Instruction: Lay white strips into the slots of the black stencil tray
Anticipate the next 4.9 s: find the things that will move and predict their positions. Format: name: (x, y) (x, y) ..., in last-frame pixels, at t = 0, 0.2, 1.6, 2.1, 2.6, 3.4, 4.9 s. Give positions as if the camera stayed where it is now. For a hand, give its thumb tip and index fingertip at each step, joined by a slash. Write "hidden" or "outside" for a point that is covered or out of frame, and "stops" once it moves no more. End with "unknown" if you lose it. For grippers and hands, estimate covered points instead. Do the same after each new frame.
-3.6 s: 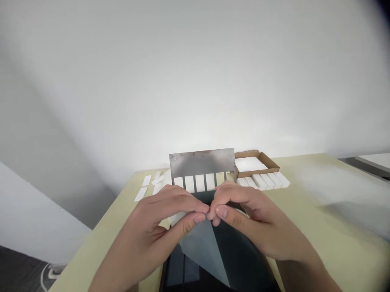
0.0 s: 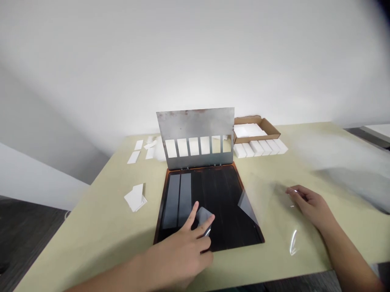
clear plastic backing sheet: (275, 214) (264, 208) stops
translucent film strip: (205, 219) (205, 215) (200, 225) (198, 223) (201, 211) (201, 214) (198, 200)
left hand: (201, 258)/(202, 260) (200, 259)/(202, 263) (197, 269)/(211, 264) (197, 269)/(210, 265) (202, 248)/(216, 246) (202, 223)/(205, 218) (194, 184)/(196, 178)
right hand: (288, 189)/(288, 195) (290, 188)/(292, 178) (210, 218)/(203, 209) (205, 217)/(204, 219) (207, 194)/(208, 197) (326, 208)/(325, 206) unknown

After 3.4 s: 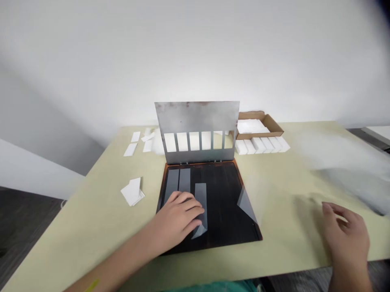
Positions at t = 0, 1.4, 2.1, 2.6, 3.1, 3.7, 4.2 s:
translucent film strip: (200, 211) (197, 196) stops
translucent film strip: hidden hidden hidden hidden (252, 202) (149, 217) (181, 246)
translucent film strip: hidden hidden hidden hidden hidden (180, 222) (200, 250)
left hand: (201, 219)/(205, 215) (193, 180)/(195, 173) (190, 178)/(193, 172) (161, 178)/(169, 166) (102, 188)/(120, 146) (157, 176)/(161, 143) (189, 191)/(196, 197)

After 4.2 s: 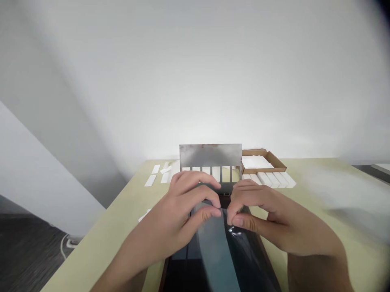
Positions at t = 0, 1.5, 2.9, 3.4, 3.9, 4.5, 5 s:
clear plastic backing sheet: (232, 247) hidden (292, 262) outside hidden hidden hidden
translucent film strip: (208, 243) (218, 273) hidden (206, 215) (213, 180) (223, 239) (228, 245)
translucent film strip: (221, 247) hidden hidden (220, 213) (223, 176) (236, 240) (241, 243)
left hand: (212, 207)/(216, 212) (204, 231)/(230, 251) unknown
right hand: (233, 219)/(230, 227) (222, 229)/(227, 243) (262, 181)/(263, 193) outside unknown

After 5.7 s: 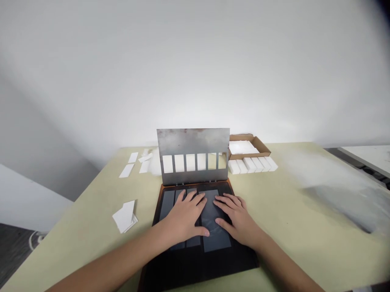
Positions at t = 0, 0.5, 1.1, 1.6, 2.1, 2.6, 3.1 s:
left hand: (211, 236)/(209, 201) (211, 234)/(209, 202) (205, 203)/(206, 198) (204, 201)/(204, 193) (204, 201)/(203, 191) (203, 201)/(202, 191) (111, 210)/(114, 191)
right hand: (217, 219)/(213, 203) (218, 223)/(214, 204) (219, 221)/(216, 204) (219, 221)/(217, 204) (219, 220)/(216, 202) (219, 221)/(216, 203) (225, 196)/(222, 177)

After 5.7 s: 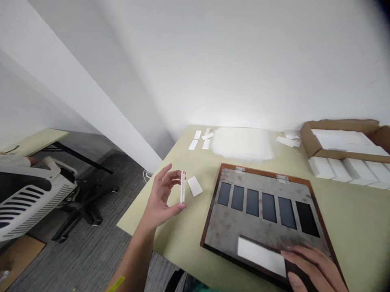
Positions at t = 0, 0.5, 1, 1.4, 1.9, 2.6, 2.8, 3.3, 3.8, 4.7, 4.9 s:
small stack of white strips: (183, 187) (194, 184) (198, 184) (220, 190) (242, 197) (261, 201) (263, 202) (271, 207) (272, 206) (257, 201) (257, 201)
left hand: (185, 203)/(170, 165) (198, 193)/(195, 167) (196, 194)/(207, 163) (215, 202)/(231, 166) (236, 209)/(264, 180) (255, 212)/(287, 186) (257, 212)/(289, 189) (269, 224)/(301, 191) (266, 217)/(303, 189) (231, 206)/(239, 178) (230, 206)/(238, 177)

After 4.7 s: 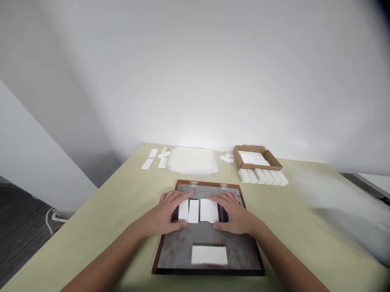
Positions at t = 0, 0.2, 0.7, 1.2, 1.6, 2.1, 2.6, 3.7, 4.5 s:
white strip: (214, 212) (213, 211) (228, 211) (227, 211) (228, 211) (227, 211) (228, 212) hidden hidden
left hand: (186, 222)/(194, 193) (186, 222)/(193, 191) (181, 217)/(191, 193) (178, 217)/(190, 196) (179, 216)/(188, 197) (180, 218)/(188, 199) (180, 217)/(188, 202) stops
right hand: (215, 229)/(208, 200) (217, 225)/(207, 199) (233, 224)/(224, 197) (234, 223)/(229, 201) (233, 223)/(227, 202) (233, 222)/(227, 203) (225, 222)/(221, 206) (210, 226)/(208, 202) (211, 224)/(208, 200)

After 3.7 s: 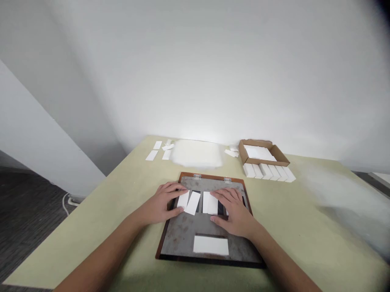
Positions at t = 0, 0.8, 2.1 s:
right hand: (212, 218)/(210, 195) (213, 215)/(210, 193) (223, 214)/(217, 194)

